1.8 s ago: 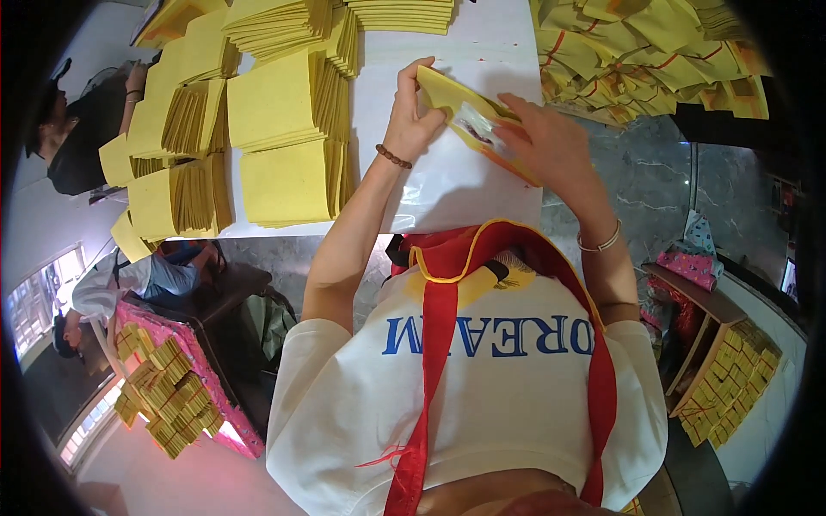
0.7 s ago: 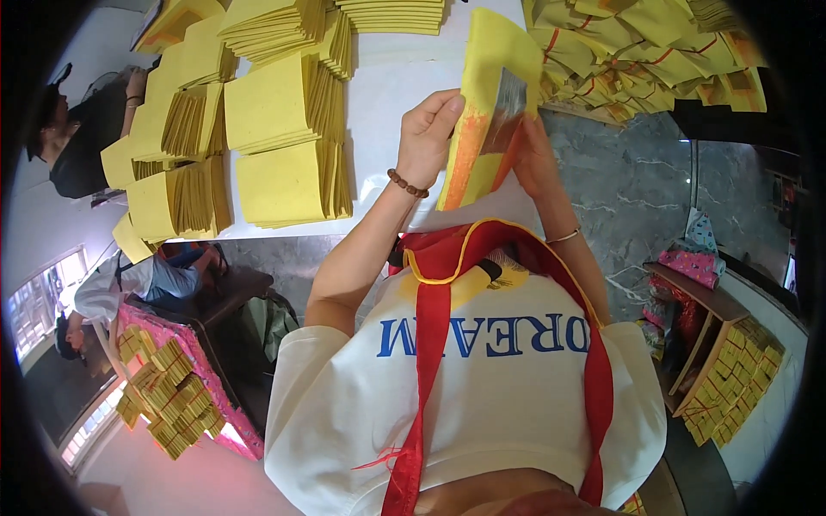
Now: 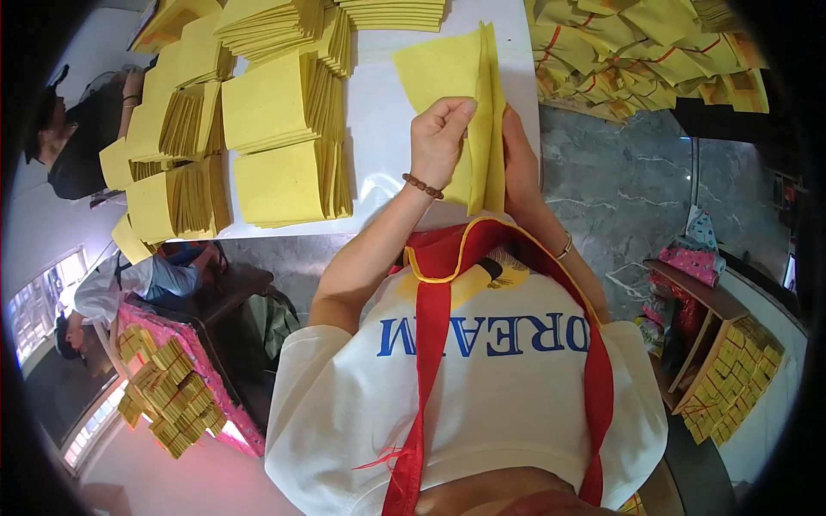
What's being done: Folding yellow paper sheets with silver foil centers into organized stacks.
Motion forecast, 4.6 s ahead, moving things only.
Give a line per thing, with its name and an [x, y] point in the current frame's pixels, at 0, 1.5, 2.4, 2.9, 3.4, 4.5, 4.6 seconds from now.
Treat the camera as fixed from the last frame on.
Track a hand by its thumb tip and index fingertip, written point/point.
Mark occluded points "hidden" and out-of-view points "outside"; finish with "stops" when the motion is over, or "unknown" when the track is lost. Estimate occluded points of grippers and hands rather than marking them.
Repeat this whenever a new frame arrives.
yellow paper sheets with silver foil center: [470, 116] [473, 114] [357, 100] [475, 99] [476, 112] [486, 127] [487, 127]
left hand: [470, 105]/[477, 106] [467, 110]/[465, 86] [335, 111]/[323, 69] [440, 110]/[432, 85] [446, 122]/[434, 99] [455, 149]/[428, 116] [456, 148]/[429, 115]
right hand: [501, 116]/[488, 95] [510, 126]/[484, 117] [481, 133]/[489, 102] [543, 81]/[510, 75] [540, 85]/[530, 81] [519, 109]/[521, 92] [520, 109]/[523, 91]

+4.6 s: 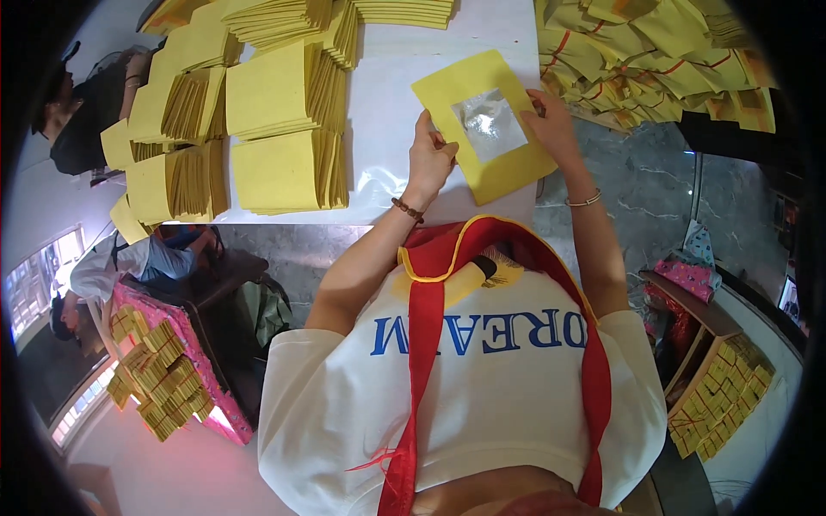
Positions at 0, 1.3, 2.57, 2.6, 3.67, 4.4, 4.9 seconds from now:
yellow paper sheets with silver foil center: [488, 126] [481, 136] [473, 130] [473, 128] [468, 118] stops
left hand: [455, 146]/[431, 111] [457, 151]/[440, 111] [441, 164]/[445, 155] [441, 161]/[443, 152] [432, 116]/[417, 106] [489, 141]/[490, 109] [470, 128]/[471, 102]
right hand: [523, 110]/[527, 93] [519, 129]/[516, 112] [508, 171]/[502, 152] [509, 167]/[504, 148] [499, 142]/[506, 119] [499, 143]/[508, 120] [464, 147]/[473, 111]

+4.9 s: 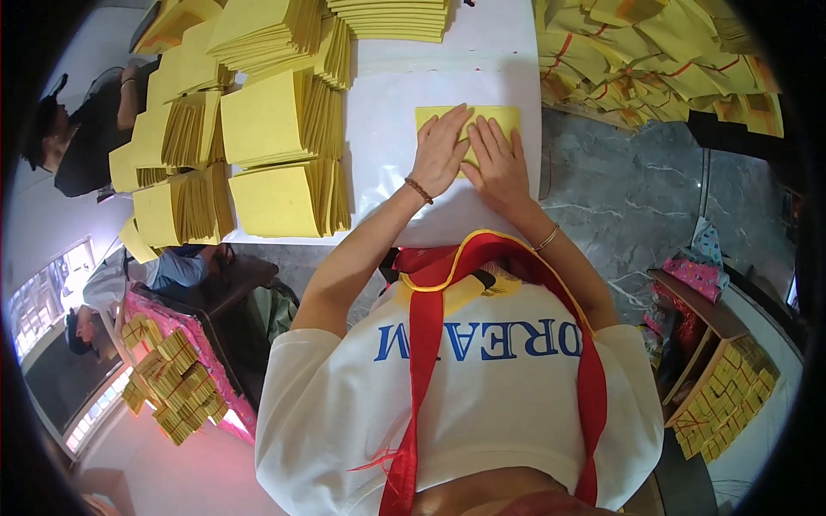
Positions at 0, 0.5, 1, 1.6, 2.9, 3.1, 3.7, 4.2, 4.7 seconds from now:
yellow paper sheets with silver foil center: [469, 135] [468, 135] [457, 167] [273, 208] hidden hidden hidden hidden hidden
stack of folded yellow paper: [287, 199] [287, 199] [287, 199] [287, 199] [316, 212] [326, 224] [434, 166] [444, 139] [454, 114]
left hand: [469, 146]/[470, 118] [466, 171]/[479, 139] [443, 198]/[453, 163] [267, 231]/[268, 207] [296, 231]/[299, 211] [309, 252]/[298, 215] [408, 208]/[375, 124] [414, 183]/[386, 118] [451, 165]/[397, 102]
right hand: [464, 164]/[472, 128] [498, 143]/[499, 111] [502, 157]/[523, 124] [310, 215]/[303, 166] [351, 206]/[344, 177] [369, 221]/[366, 174] [467, 210]/[484, 121] [466, 167]/[476, 118] [484, 161]/[481, 124]

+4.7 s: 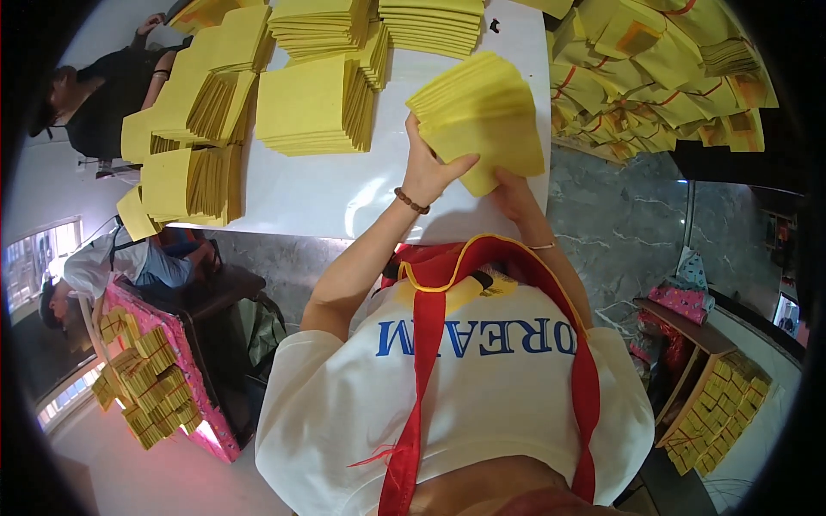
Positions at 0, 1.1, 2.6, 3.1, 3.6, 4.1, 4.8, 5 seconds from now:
stack of folded yellow paper: [480, 123] [491, 132] [512, 157] [503, 157] [498, 156] [491, 153] [461, 150] [451, 135]
left hand: [478, 163]/[431, 106] [470, 177]/[444, 123] [486, 142]/[480, 108] [487, 143]/[473, 110] [493, 150]/[464, 110] [496, 158]/[460, 108] [431, 139]/[433, 128] [413, 129]/[439, 119]

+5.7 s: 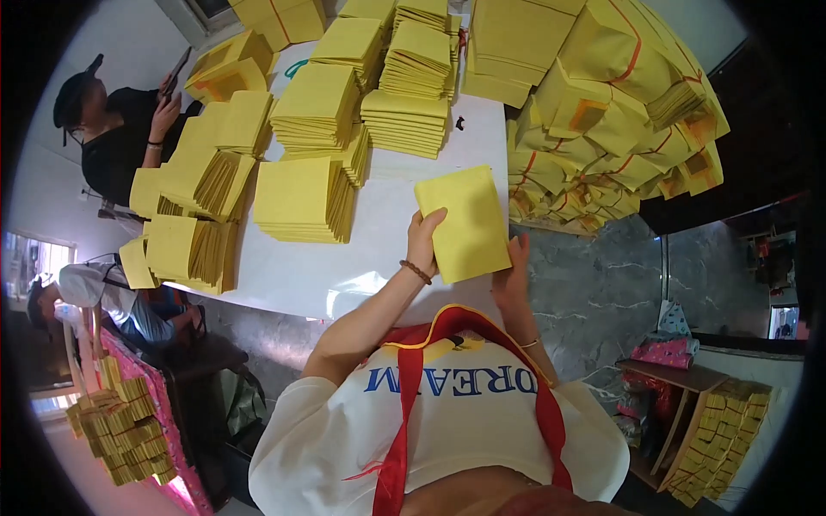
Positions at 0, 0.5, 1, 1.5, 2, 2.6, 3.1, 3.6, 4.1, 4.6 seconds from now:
stack of folded yellow paper: [465, 223] [499, 175] [488, 116] [485, 111] [485, 107] [478, 112] stops
stack of folded yellow paper: [302, 199] [302, 199] [302, 199] [302, 199] [302, 199] [302, 199] [302, 199] [318, 196] [323, 199] [308, 201]
left hand: [439, 211]/[443, 205] [482, 155]/[483, 155] [458, 215]/[447, 192] [423, 250]/[421, 234] [418, 244]/[416, 230] [413, 265]/[414, 252] [278, 254]/[276, 244] [280, 191]/[274, 191] [291, 199]/[286, 197] [287, 283]/[288, 276]
right hand: [509, 242]/[512, 233] [510, 194]/[515, 177] [499, 123]/[495, 122] [497, 118]/[489, 122] [516, 107]/[498, 109] [536, 163]/[532, 168] [475, 198]/[479, 187] [350, 200]/[376, 189] [344, 201]/[358, 190] [368, 217]/[384, 203]

